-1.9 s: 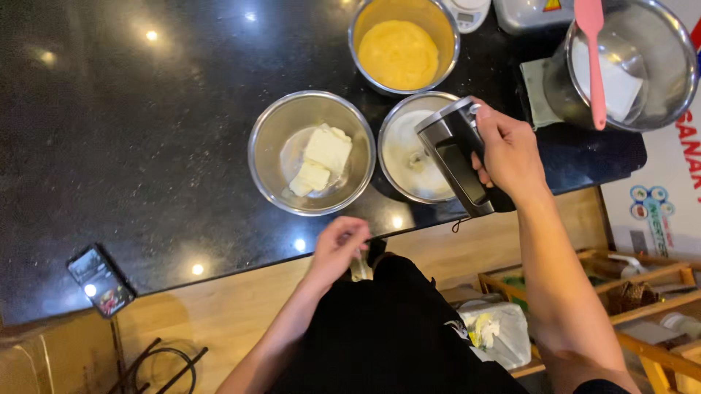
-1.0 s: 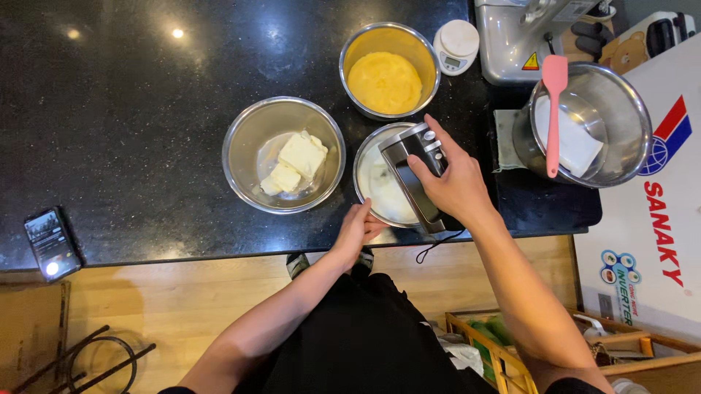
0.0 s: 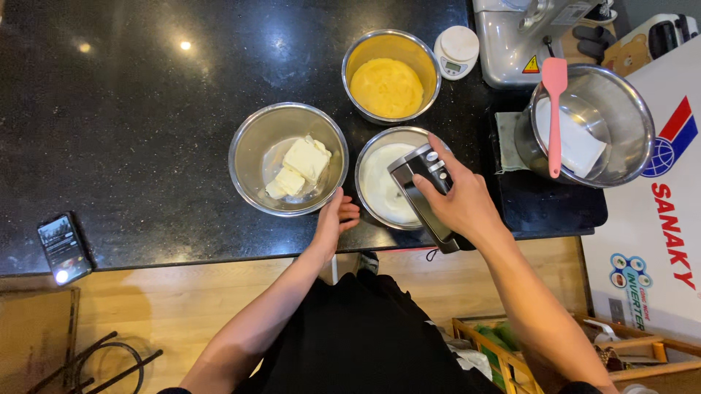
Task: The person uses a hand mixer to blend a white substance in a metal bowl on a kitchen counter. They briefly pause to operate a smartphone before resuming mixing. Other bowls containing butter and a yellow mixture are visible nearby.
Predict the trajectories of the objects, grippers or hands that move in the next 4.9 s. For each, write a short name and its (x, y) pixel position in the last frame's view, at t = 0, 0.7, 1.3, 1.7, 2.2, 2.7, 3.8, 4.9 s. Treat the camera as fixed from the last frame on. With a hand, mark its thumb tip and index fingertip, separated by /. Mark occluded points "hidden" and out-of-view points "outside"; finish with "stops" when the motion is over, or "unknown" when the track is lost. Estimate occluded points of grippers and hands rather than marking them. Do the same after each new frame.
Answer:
left hand: (339, 186)/(350, 200) (359, 172)/(359, 190) (353, 189)/(361, 208) (353, 172)/(357, 190) (354, 171)/(359, 190) (359, 169)/(357, 187) (357, 181)/(362, 203) (364, 160)/(361, 180)
right hand: (417, 179)/(428, 136) (419, 171)/(433, 131) (421, 174)/(435, 133) (415, 171)/(429, 127) (416, 178)/(432, 134) (416, 181)/(436, 147) (426, 168)/(442, 144) (422, 175)/(438, 133)

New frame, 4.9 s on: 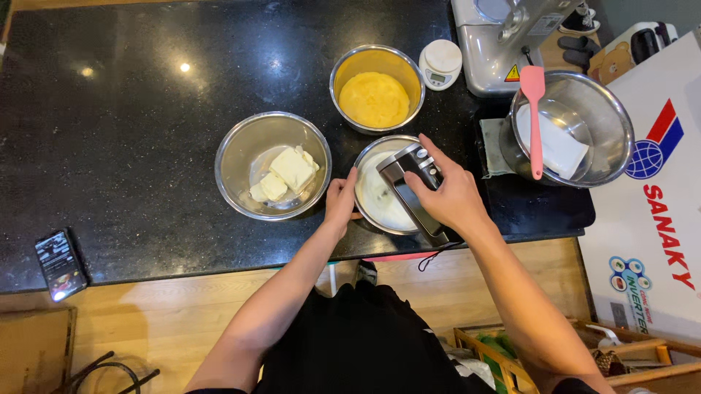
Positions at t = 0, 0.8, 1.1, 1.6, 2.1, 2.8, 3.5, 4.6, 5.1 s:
left hand: (355, 168)/(353, 187) (353, 172)/(353, 192) (354, 170)/(357, 192) (350, 180)/(355, 202) (355, 186)/(357, 200) stops

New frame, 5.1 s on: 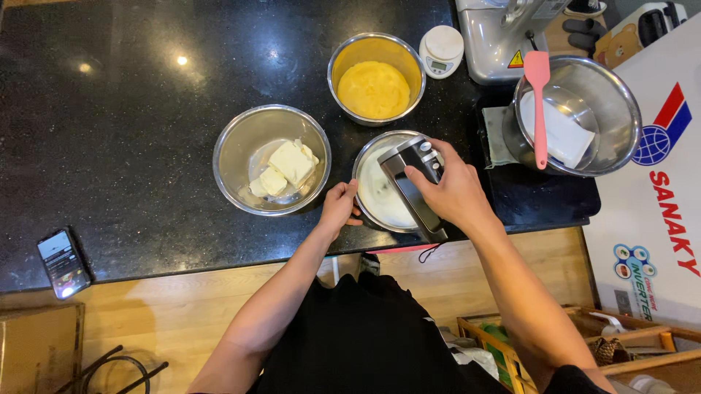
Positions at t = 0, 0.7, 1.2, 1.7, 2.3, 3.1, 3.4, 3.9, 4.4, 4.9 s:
left hand: (355, 182)/(359, 196) (357, 183)/(360, 197) (356, 181)/(360, 198) (357, 183)/(361, 199) (358, 183)/(360, 199) (358, 183)/(359, 199) (355, 182)/(358, 190) (362, 202)/(369, 207) (354, 171)/(356, 181) (360, 191)/(357, 200)
right hand: (407, 173)/(425, 142) (407, 173)/(421, 143) (408, 171)/(423, 138) (412, 173)/(424, 141) (419, 181)/(439, 153) (418, 175)/(443, 160) (416, 175)/(439, 157) (415, 176)/(435, 160) (422, 168)/(438, 154) (419, 167)/(434, 152)

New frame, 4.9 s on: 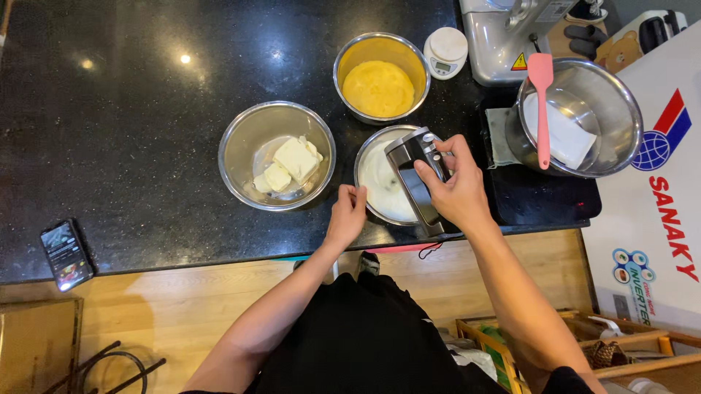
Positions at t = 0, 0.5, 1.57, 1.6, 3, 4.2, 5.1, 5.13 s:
left hand: (362, 188)/(358, 198) (364, 222)/(352, 205) (353, 185)/(357, 186) (352, 185)/(357, 188) (378, 158)/(372, 149) (405, 120)/(414, 124) (406, 131)/(406, 138) (406, 130)/(405, 138)
right hand: (422, 164)/(437, 150) (422, 168)/(436, 152) (412, 173)/(428, 147) (412, 175)/(427, 149) (405, 167)/(420, 137) (401, 162)/(416, 130) (400, 182)/(410, 134) (400, 182)/(411, 134)

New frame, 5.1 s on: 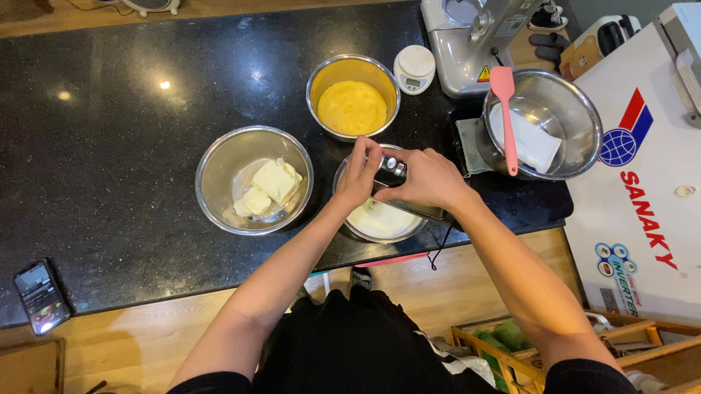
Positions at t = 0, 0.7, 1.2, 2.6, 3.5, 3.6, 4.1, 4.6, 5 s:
black and silver hand mixer: (405, 187) (401, 188) (402, 188) (399, 199) (393, 192) (395, 200) (389, 200) stops
left hand: (377, 147)/(378, 153) (368, 150)/(383, 133) (369, 153)/(380, 133) (334, 190)/(339, 203) (330, 202)/(339, 217) (330, 196)/(337, 211) (328, 205)/(345, 221) (318, 202)/(336, 217) (331, 202)/(336, 213)
right hand: (373, 198)/(382, 151) (369, 201)/(385, 156) (369, 203)/(386, 157) (406, 166)/(395, 154) (378, 177)/(388, 142) (376, 183)/(386, 150) stops

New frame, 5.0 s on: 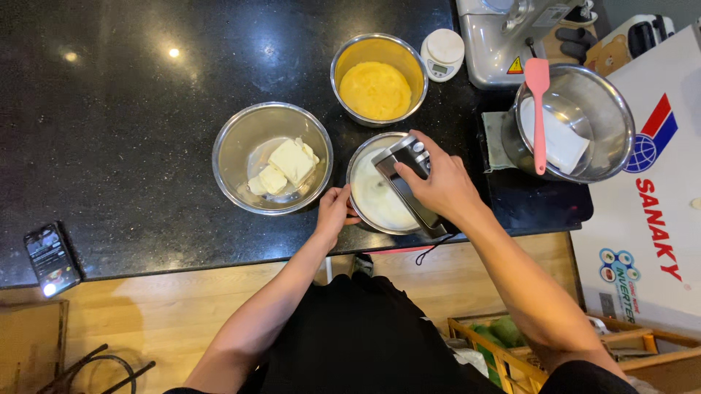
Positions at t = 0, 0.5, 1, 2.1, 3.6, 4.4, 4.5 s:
black and silver hand mixer: (412, 184) (415, 189) (418, 190) (421, 187) (402, 187) (423, 171) (429, 175)
left hand: (348, 185)/(352, 197) (349, 185)/(354, 196) (348, 186)/(353, 198) (347, 185)/(352, 197) (376, 257)/(356, 244) (370, 237)/(359, 232) (367, 234)/(358, 231)
right hand: (400, 166)/(411, 133) (400, 170)/(410, 138) (405, 170)/(416, 137) (409, 168)/(420, 133) (387, 167)/(395, 135) (406, 148)/(418, 119) (410, 153)/(424, 122)

